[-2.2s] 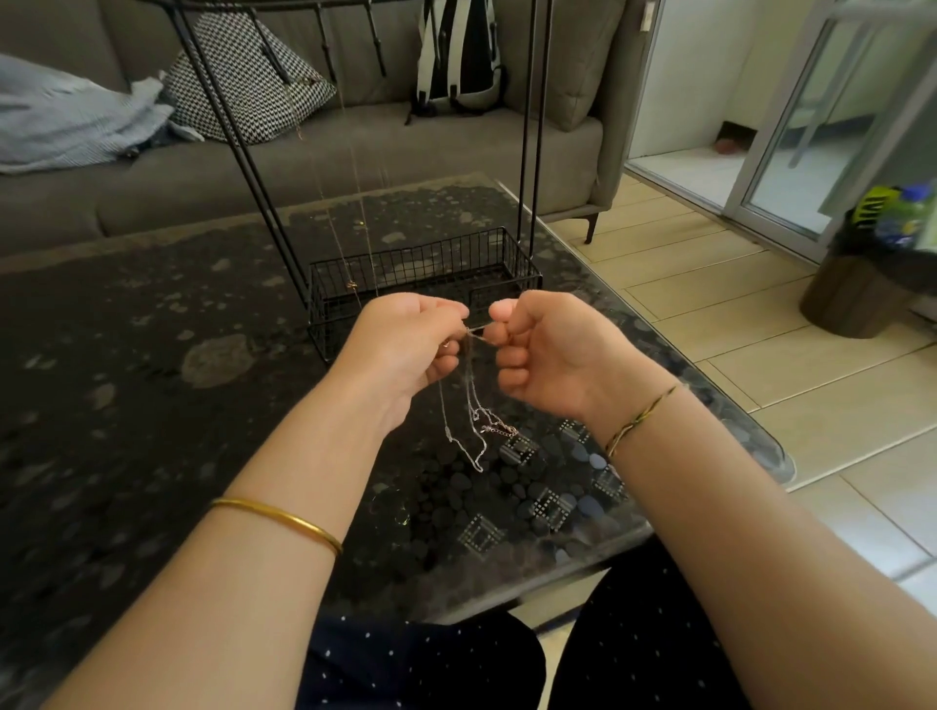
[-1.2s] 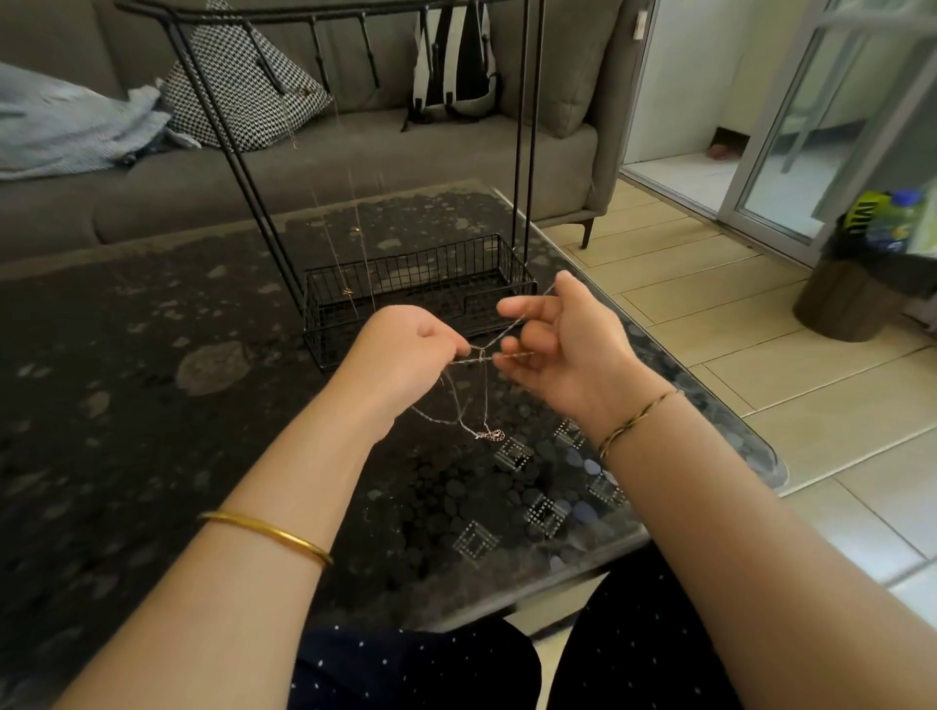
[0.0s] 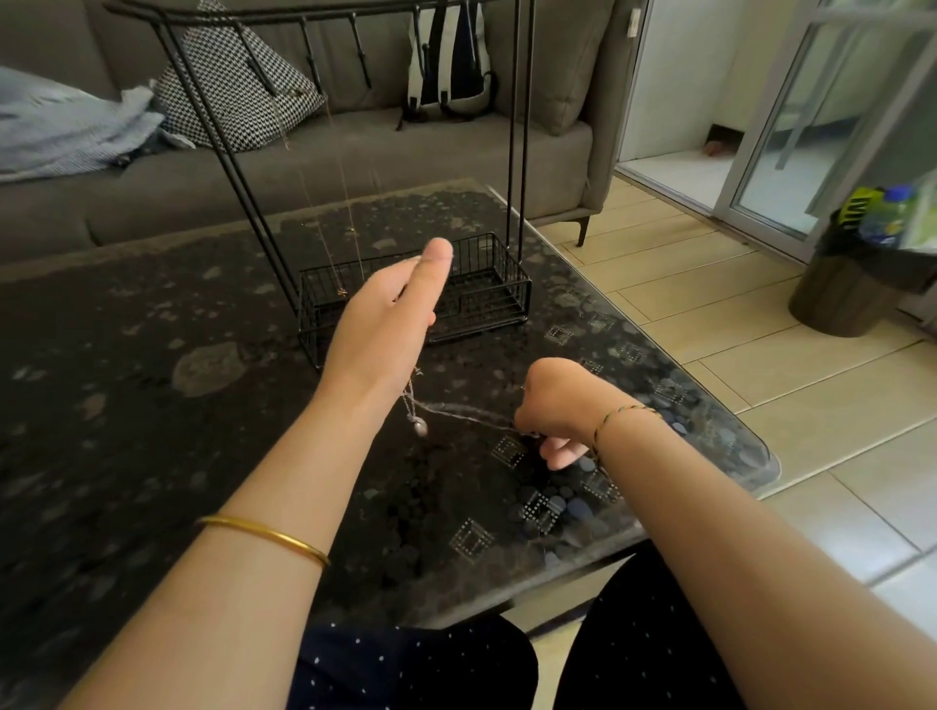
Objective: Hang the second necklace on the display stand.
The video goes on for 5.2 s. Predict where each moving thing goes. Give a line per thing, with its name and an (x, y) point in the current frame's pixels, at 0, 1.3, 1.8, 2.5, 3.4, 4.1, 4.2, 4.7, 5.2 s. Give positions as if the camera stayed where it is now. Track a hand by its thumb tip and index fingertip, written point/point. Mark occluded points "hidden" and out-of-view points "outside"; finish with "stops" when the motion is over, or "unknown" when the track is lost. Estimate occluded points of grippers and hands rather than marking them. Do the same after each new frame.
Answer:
silver necklace with oval pendant: (432, 410) (478, 356) (495, 369) (495, 389) (486, 379) (481, 390) (488, 396) (519, 321) (519, 361)
silver necklace with openwork charm: (411, 398) (435, 387) (429, 402) (430, 412) (447, 400) (446, 393) (449, 391) (406, 421) (409, 413)
left hand: (443, 230)/(440, 248) (386, 281)/(415, 322) (439, 339)/(442, 377) (437, 386)/(444, 389) (447, 345)/(462, 341) (442, 298)/(456, 298) (443, 290)/(460, 291) (416, 320)/(428, 331) (418, 273)/(449, 325)
right hand: (526, 427)/(528, 436) (538, 295)/(530, 307) (608, 252)/(558, 289) (578, 296)/(562, 278) (488, 302)/(484, 315) (485, 317)/(499, 323) (477, 308)/(485, 321) (545, 260)/(528, 301) (528, 269)/(495, 333)

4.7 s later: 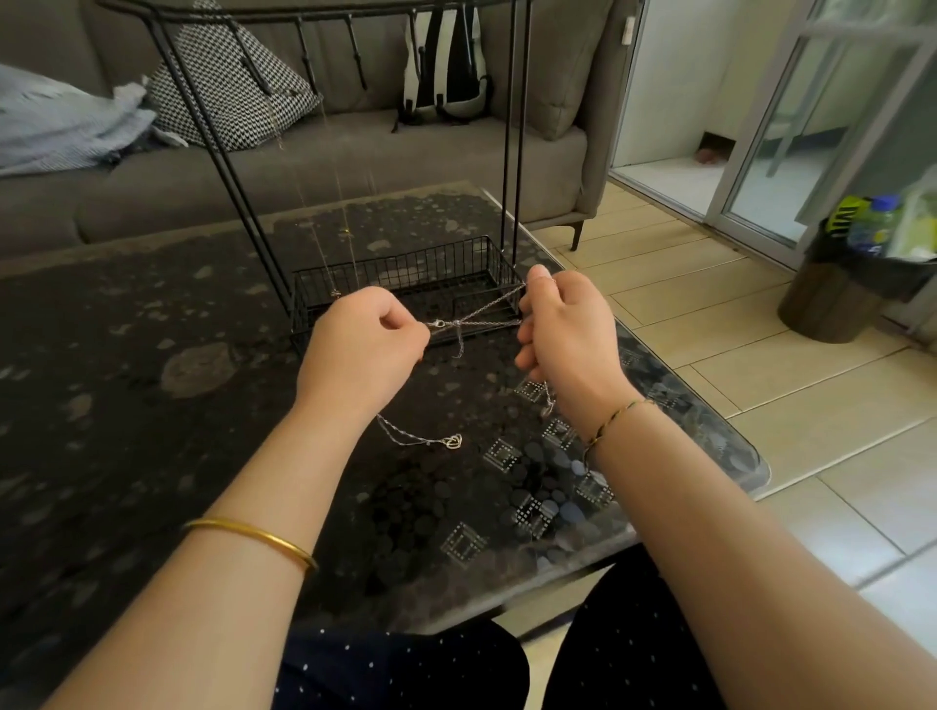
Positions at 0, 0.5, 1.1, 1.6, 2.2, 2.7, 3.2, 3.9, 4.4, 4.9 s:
silver necklace with oval pendant: (512, 325) (512, 364) (521, 398) (528, 402) (521, 397) (520, 402) (510, 410) (515, 411) (515, 415) (524, 418)
silver necklace with openwork charm: (398, 425) (402, 417) (410, 413) (444, 405) (435, 402) (448, 403) (443, 407) stops
left hand: (409, 323)/(421, 334) (412, 276)/(443, 328) (411, 271)/(438, 323) (432, 333)/(455, 316) (441, 312)/(448, 309) (446, 314)/(458, 318) (436, 321)/(456, 327) (430, 318)/(447, 312) (440, 317)/(453, 311) (448, 317)/(461, 315)
right hand: (539, 265)/(522, 305) (522, 273)/(489, 337) (466, 325)/(456, 332) (466, 317)/(453, 312) (467, 303)/(451, 312) (470, 313)/(463, 321) (473, 321)/(467, 329) (459, 324)/(447, 335) (455, 319)/(453, 328) (453, 326)/(457, 332)

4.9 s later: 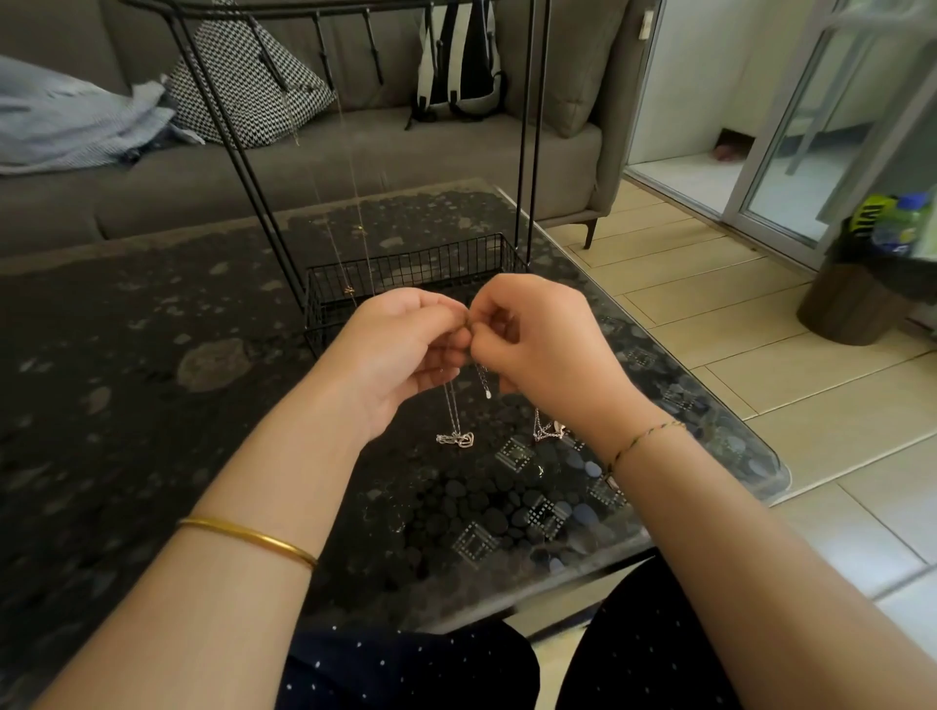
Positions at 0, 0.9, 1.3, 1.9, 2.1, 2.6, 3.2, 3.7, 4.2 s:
silver necklace with oval pendant: (539, 417) (510, 395) (500, 410) (501, 409) (499, 408) (501, 409) stops
left hand: (462, 314)/(476, 312) (465, 309)/(483, 301) (471, 325)/(477, 324) (461, 332)/(470, 333) (465, 329)/(475, 322) (471, 329)/(477, 332) (463, 339)/(480, 340) (454, 331)/(473, 321) (441, 332)/(469, 314)
right hand: (468, 323)/(471, 329) (485, 312)/(478, 321) (486, 318)/(484, 320) (484, 327)/(480, 332) (487, 331)/(481, 326) (490, 338)/(486, 328) (480, 337)/(484, 329) (487, 333)/(485, 325) (498, 319)/(487, 318)

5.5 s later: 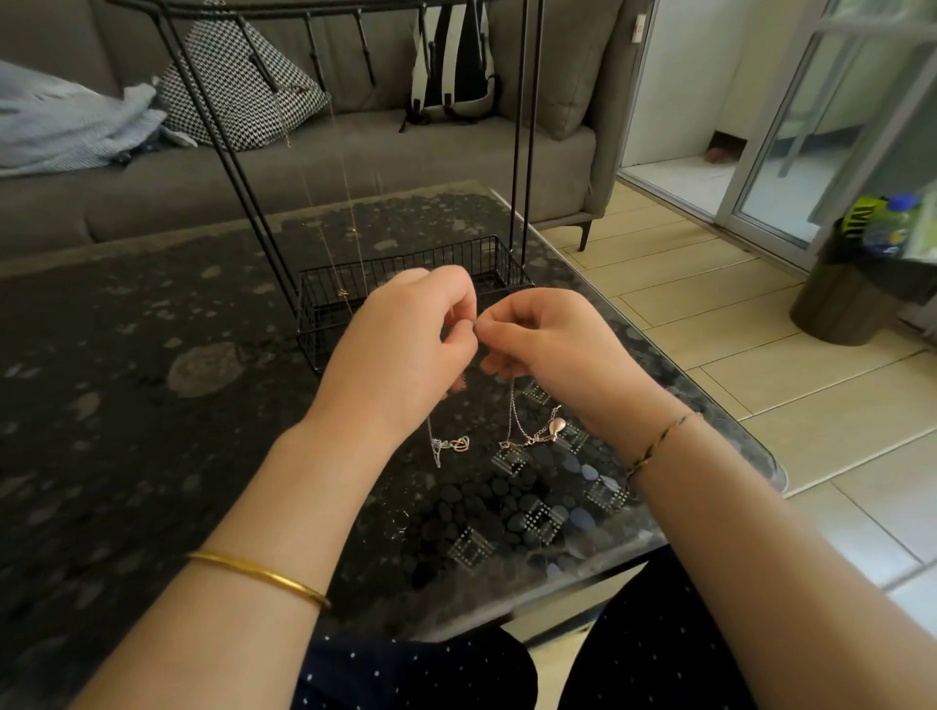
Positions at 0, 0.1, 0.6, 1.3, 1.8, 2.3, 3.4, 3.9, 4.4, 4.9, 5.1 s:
silver necklace with oval pendant: (520, 416) (521, 416) (500, 419) (487, 423) (490, 415) (489, 416) (491, 418) (494, 413) (490, 414) (487, 419) (491, 423)
silver necklace with openwork charm: (439, 438) (437, 439) (452, 421) (464, 427) (465, 419) (464, 419) (468, 419) (466, 416) (464, 416) (464, 418) (467, 425)
left hand: (464, 314)/(469, 325) (466, 317)/(468, 328) (462, 333)/(471, 332) (465, 341)/(459, 344) (462, 333)/(457, 324) (459, 329)/(452, 331) (464, 330)/(462, 332) (460, 327)/(463, 332) stops
right hand: (476, 322)/(472, 339) (477, 321)/(475, 334) (485, 335)/(474, 335) (466, 338)/(464, 334) (474, 329)/(471, 329) (467, 329)/(465, 336) (471, 335)/(481, 346) (497, 330)/(476, 325) (463, 327)/(459, 321) (464, 328)/(462, 324) (464, 325)/(467, 318)

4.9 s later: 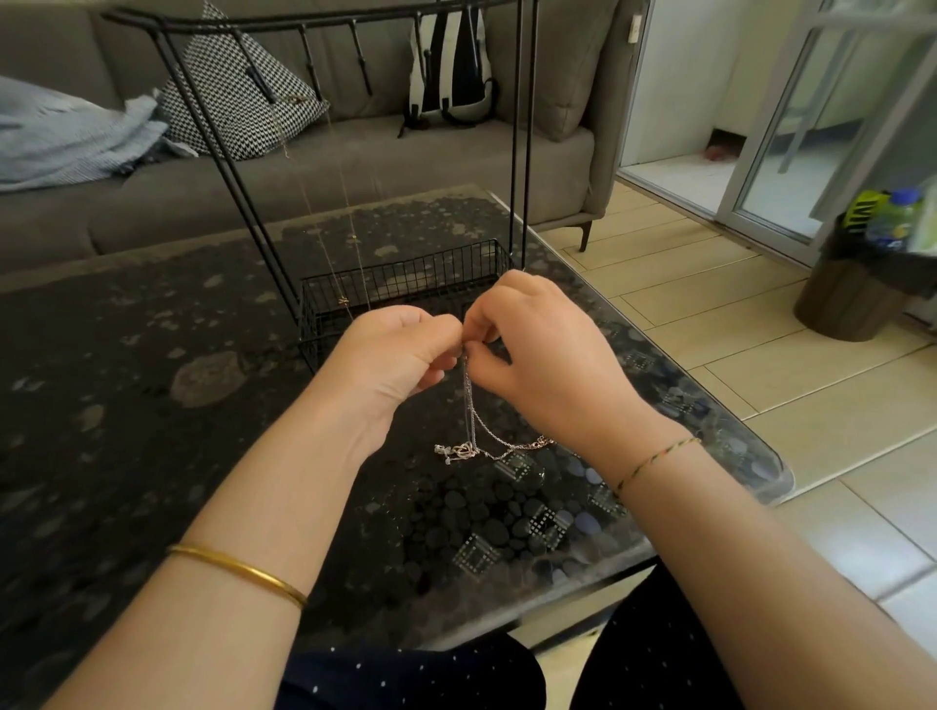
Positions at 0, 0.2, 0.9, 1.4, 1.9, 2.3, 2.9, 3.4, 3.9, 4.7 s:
silver necklace with oval pendant: (489, 425) (493, 428) (500, 396) (505, 400) (480, 393) (468, 398) (451, 381) (454, 396) (428, 439) (441, 423)
silver necklace with openwork charm: (466, 425) (470, 431) (474, 407) (476, 410) (477, 430) (491, 437) (522, 416) (541, 399) (530, 414) (523, 421)
left hand: (453, 339)/(455, 345) (457, 337)/(459, 343) (449, 330)/(453, 330) (432, 334)/(442, 325) (405, 328)/(422, 318) (402, 315)/(410, 296) (364, 346)/(388, 291) (419, 441)/(401, 331) (398, 460)/(365, 385) (462, 390)/(460, 391)
right hand: (465, 334)/(462, 330) (464, 331)/(467, 324) (520, 299)/(506, 315) (529, 307)/(540, 304) (511, 332)/(495, 343) (491, 375)/(502, 393) (549, 378)/(550, 391) (565, 345)/(573, 366) (580, 321)/(560, 324) (532, 314)/(531, 319)

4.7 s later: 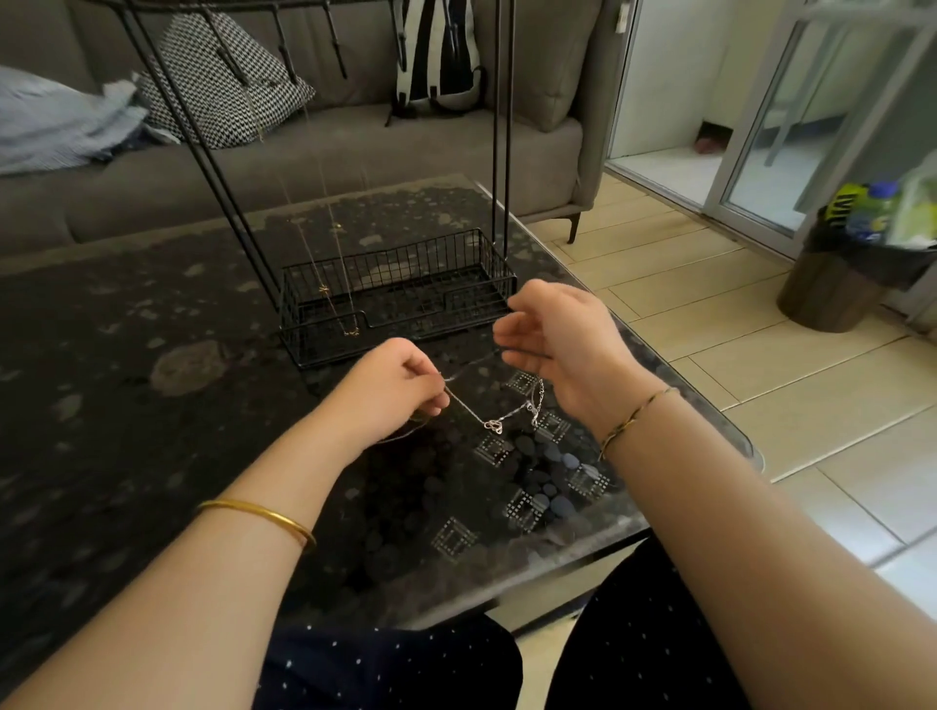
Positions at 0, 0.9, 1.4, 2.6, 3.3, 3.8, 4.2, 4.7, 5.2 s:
silver necklace with oval pendant: (422, 410) (420, 408) (422, 392) (409, 328) (422, 367) (412, 378) (422, 318) (459, 345) (468, 347)
silver necklace with openwork charm: (501, 407) (506, 405) (517, 397) (527, 398) (519, 408) (497, 417) stops
left hand: (442, 378)/(440, 378) (442, 355)/(440, 354) (424, 370)/(439, 359) (321, 287)/(368, 298) (385, 311)/(408, 301) (431, 283)/(444, 314) (391, 311)/(405, 312) (417, 371)/(434, 402) (398, 424)/(420, 390)
right hand: (510, 301)/(509, 305) (457, 354)/(454, 353) (471, 327)/(462, 334) (494, 305)/(495, 317) (474, 317)/(472, 357) (438, 355)/(418, 328) (461, 294)/(428, 299) (538, 267)/(506, 263) (569, 230)/(518, 251)

